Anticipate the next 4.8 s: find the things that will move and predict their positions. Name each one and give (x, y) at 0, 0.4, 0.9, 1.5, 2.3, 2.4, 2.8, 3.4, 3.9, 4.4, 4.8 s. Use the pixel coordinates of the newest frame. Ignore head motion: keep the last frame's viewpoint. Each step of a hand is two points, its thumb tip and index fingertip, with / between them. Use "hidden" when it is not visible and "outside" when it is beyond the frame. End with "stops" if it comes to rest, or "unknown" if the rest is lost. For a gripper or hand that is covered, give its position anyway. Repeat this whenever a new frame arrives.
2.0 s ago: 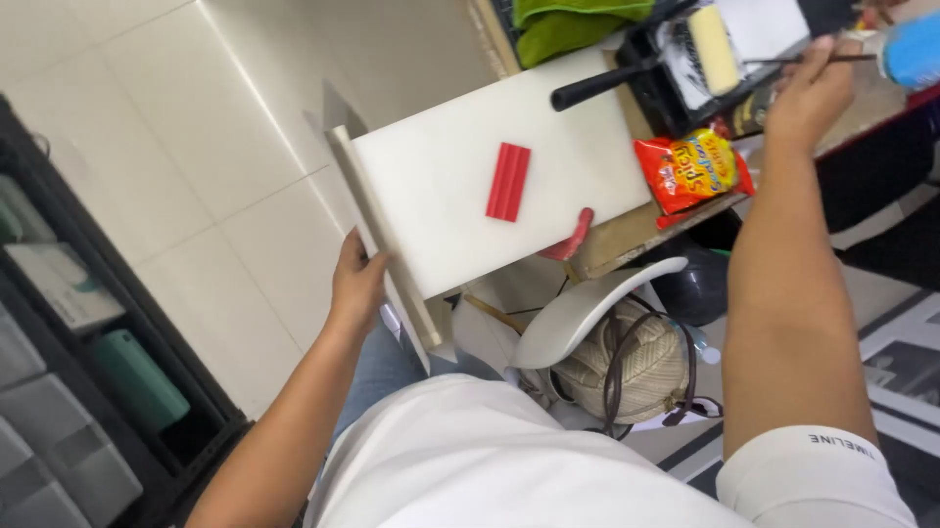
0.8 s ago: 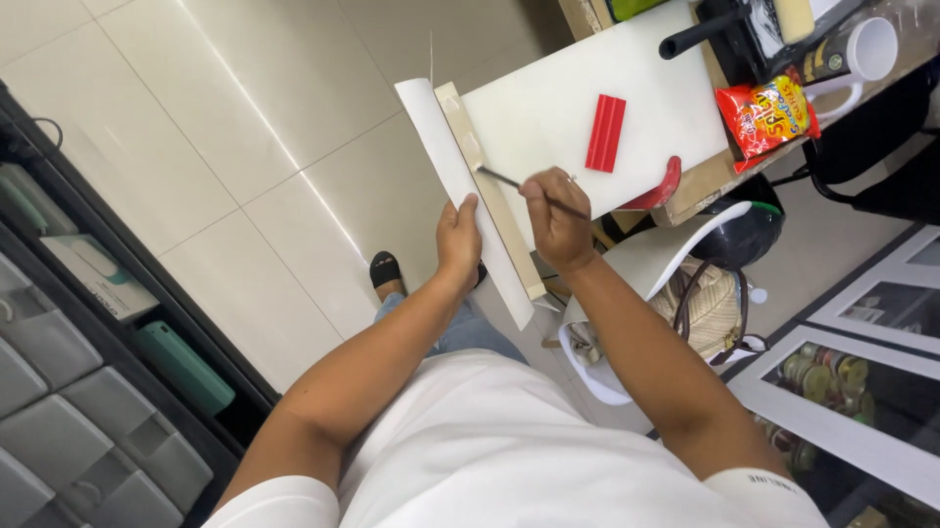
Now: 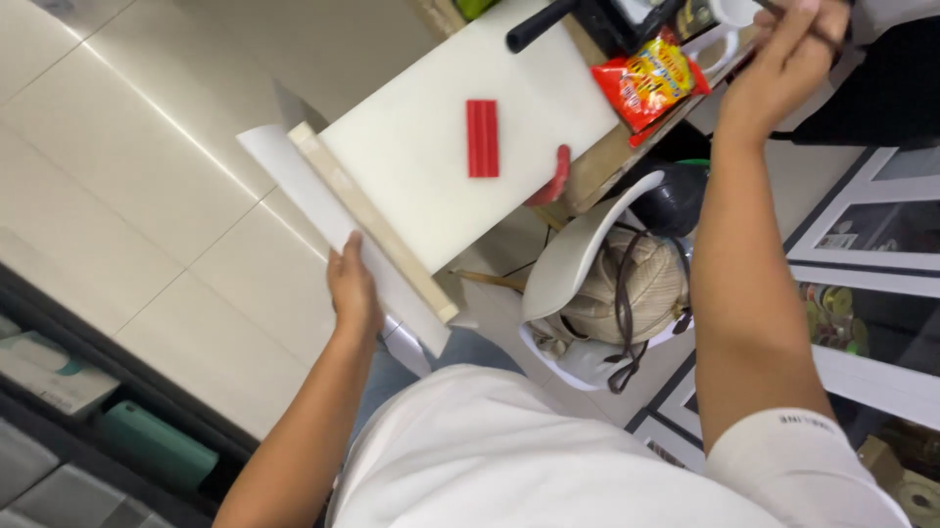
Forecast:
thin dark paintbrush: (801, 21) outside outside outside (410, 264) (424, 276) (466, 339) (434, 313) (433, 315) (465, 354) (473, 353)
left hand: (352, 237)/(357, 229) (368, 235)/(351, 226) (372, 229)/(358, 225) (361, 234)/(357, 225) (353, 242)/(356, 239) (353, 241)/(358, 238) (350, 244)/(360, 240) stops
right hand: (817, 7)/(784, 9) outside outside outside (393, 260)/(392, 265) (409, 269)/(404, 275) (447, 333)/(448, 336) (427, 314)/(421, 310) (427, 323)/(421, 321) (462, 363)/(458, 361) (469, 356)/(468, 357)

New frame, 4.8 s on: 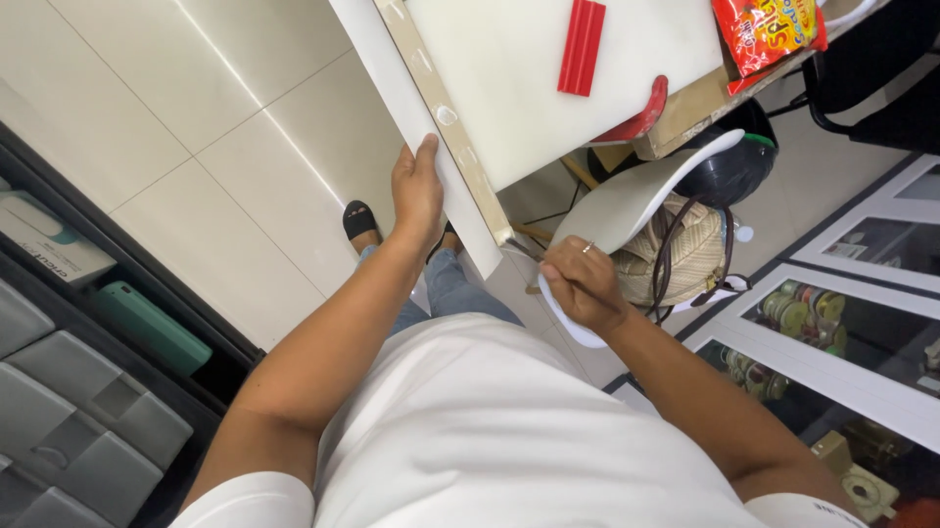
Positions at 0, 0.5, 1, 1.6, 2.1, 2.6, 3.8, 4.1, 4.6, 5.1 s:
thin dark paintbrush: (546, 265) (545, 250) (577, 255) (585, 230) (585, 220) (519, 230) (550, 238) (562, 249) (517, 187) (505, 149)
right hand: (543, 268)/(539, 270) (540, 254)/(532, 249) (578, 249)/(567, 255) (582, 214)/(571, 233) (591, 200)/(576, 221) (511, 244)/(506, 236) (528, 225)/(525, 235) (535, 237)/(537, 248) (495, 176)/(496, 186) (490, 140)/(484, 148)

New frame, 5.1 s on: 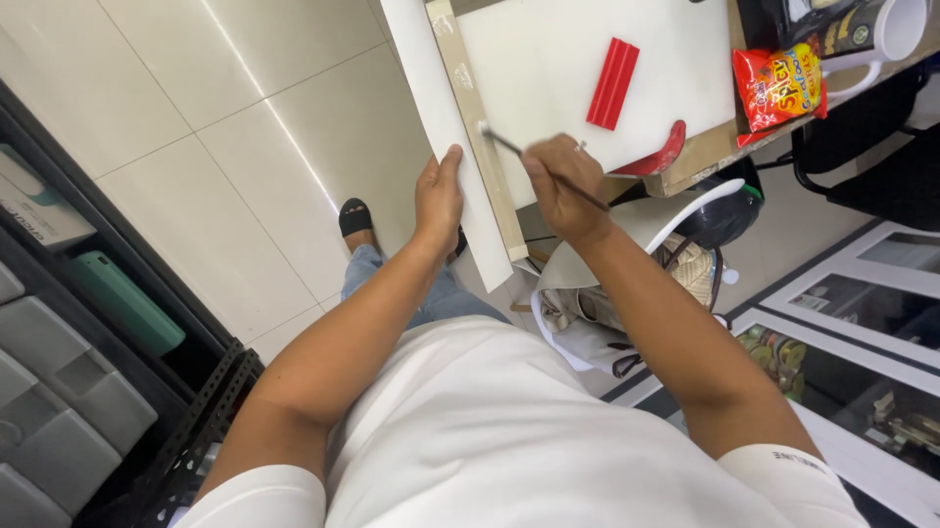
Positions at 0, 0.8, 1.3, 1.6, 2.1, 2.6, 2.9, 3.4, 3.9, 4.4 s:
thin dark paintbrush: (543, 169) (547, 192) (546, 223) (514, 120) (504, 144) (531, 11) (529, 20) (544, 10) (534, 110) (507, 52)
right hand: (532, 158)/(522, 165) (530, 184)/(525, 186) (521, 215)/(525, 221) (489, 112)/(489, 115) (483, 138)/(486, 143) outside/(511, 28) (511, 0)/(514, 35) outside/(533, 25) (511, 97)/(512, 111) (488, 43)/(483, 48)

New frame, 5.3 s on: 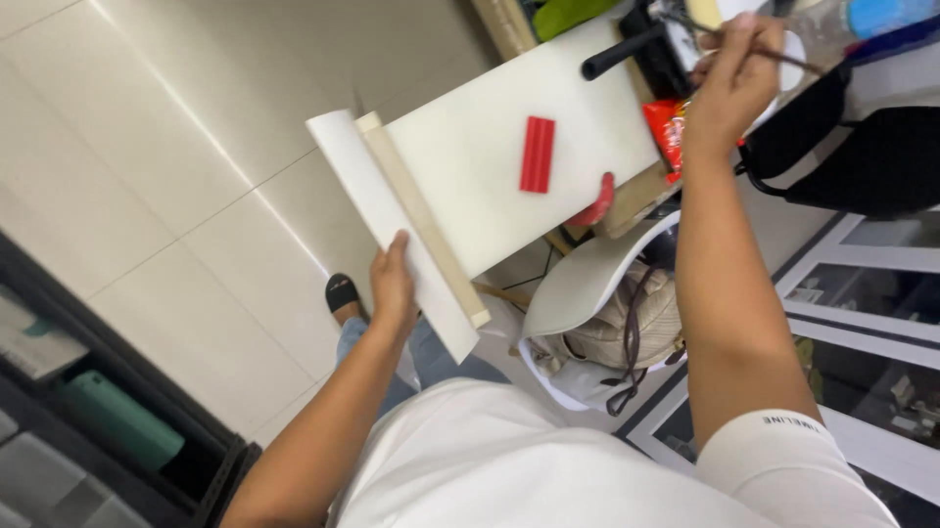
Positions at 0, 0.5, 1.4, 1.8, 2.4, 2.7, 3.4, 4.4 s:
thin dark paintbrush: (742, 44) (771, 23) outside (429, 185) (471, 226) (424, 180) (413, 137) (400, 37)
right hand: (751, 21)/(728, 33) (775, 2)/(757, 11) outside (411, 180)/(411, 186) (453, 218)/(457, 232) (407, 174)/(414, 187) (403, 104)/(414, 129) (379, 21)/(390, 46)

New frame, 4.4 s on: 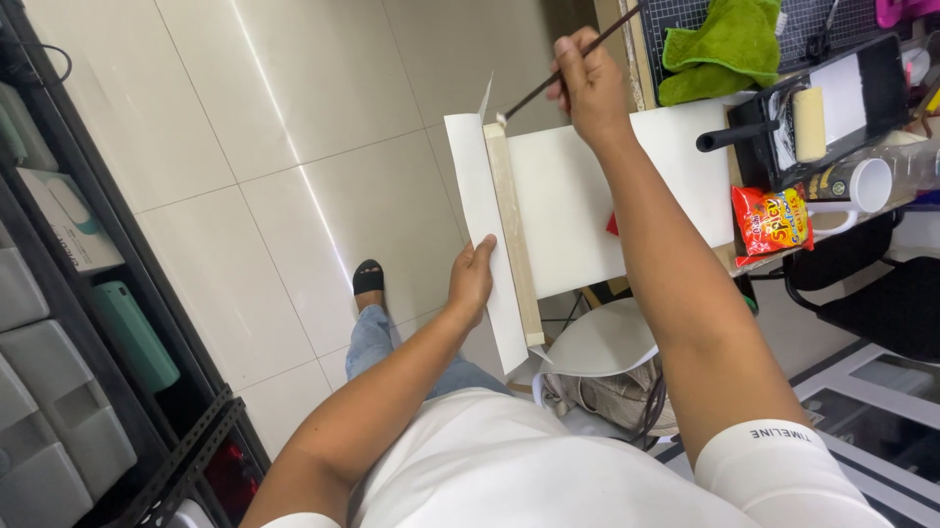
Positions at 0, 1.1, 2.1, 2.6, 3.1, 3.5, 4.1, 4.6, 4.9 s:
thin dark paintbrush: (573, 60) (553, 75) (574, 78) (536, 106) (525, 172) (522, 168) (536, 169) (563, 247) (556, 240)
right hand: (562, 42)/(559, 66) (540, 56)/(542, 83) (562, 61)/(560, 83) (540, 93)/(534, 111) (511, 168)/(516, 179) (506, 163)/(509, 171) (527, 164)/(531, 178) (547, 240)/(546, 246) (542, 240)/(539, 241)

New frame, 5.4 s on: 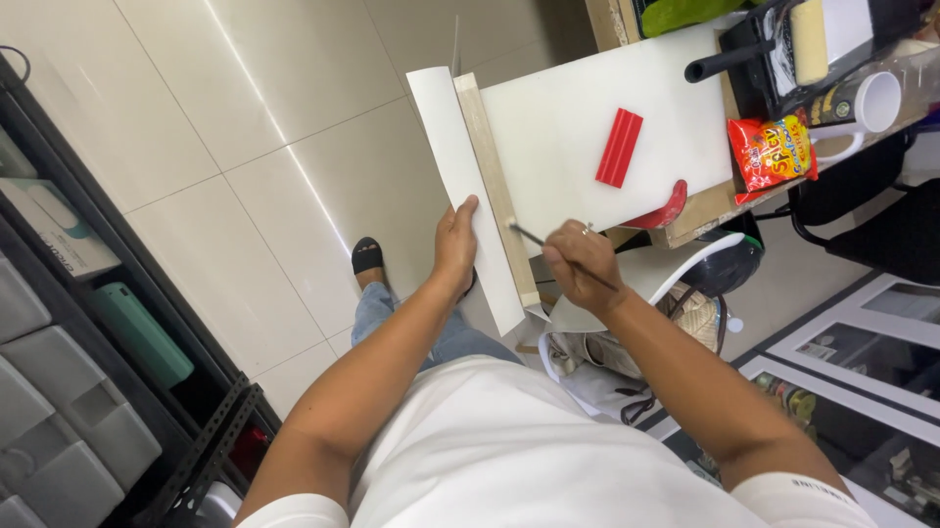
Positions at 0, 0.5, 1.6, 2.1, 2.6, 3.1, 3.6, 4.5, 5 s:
thin dark paintbrush: (564, 257) (551, 205) (511, 136) (558, 314) (552, 251) (537, 206) (559, 290) (572, 304) (606, 195)
right hand: (546, 246)/(543, 256) (532, 205)/(530, 202) (494, 130)/(492, 138) (552, 319)/(547, 320) (538, 242)/(532, 240) (526, 200)/(518, 198) (548, 288)/(542, 284) (556, 287)/(552, 298) (602, 178)/(589, 196)

